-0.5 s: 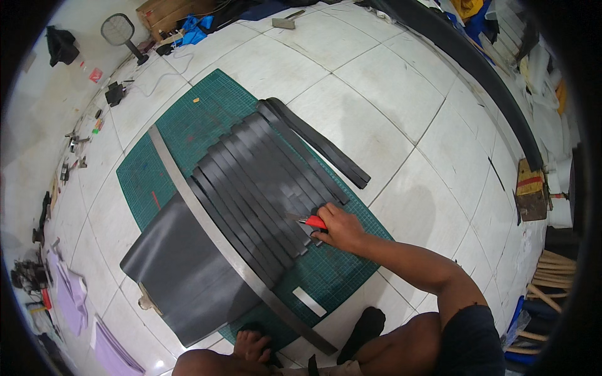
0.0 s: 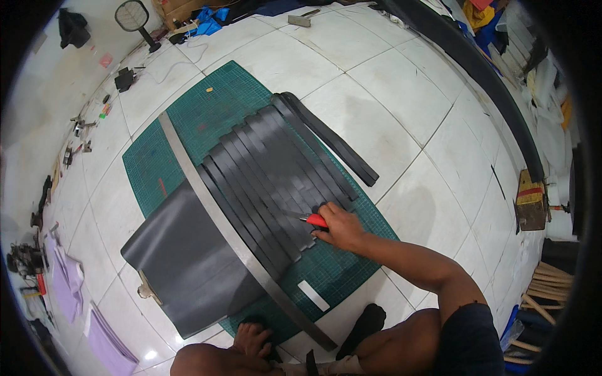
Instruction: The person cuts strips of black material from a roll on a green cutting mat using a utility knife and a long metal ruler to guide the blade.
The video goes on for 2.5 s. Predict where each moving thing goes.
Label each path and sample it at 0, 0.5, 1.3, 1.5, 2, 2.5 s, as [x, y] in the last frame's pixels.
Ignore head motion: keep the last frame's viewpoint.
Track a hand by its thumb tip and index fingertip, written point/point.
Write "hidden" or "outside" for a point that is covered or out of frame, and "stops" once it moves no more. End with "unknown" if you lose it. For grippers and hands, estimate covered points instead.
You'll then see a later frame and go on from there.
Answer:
red utility knife: [316, 220] [309, 226] [295, 234] [283, 242] [276, 248] [291, 249]
left hand: [270, 348]/[270, 333] [272, 346]/[272, 333] [273, 344]/[274, 332] [272, 345]/[274, 332] [273, 344]/[274, 332] [265, 314]/[259, 302]
right hand: [315, 234]/[321, 215] [309, 240]/[316, 222] [296, 250]/[300, 229] [290, 256]/[292, 236] [283, 263]/[284, 243] [286, 264]/[295, 246]

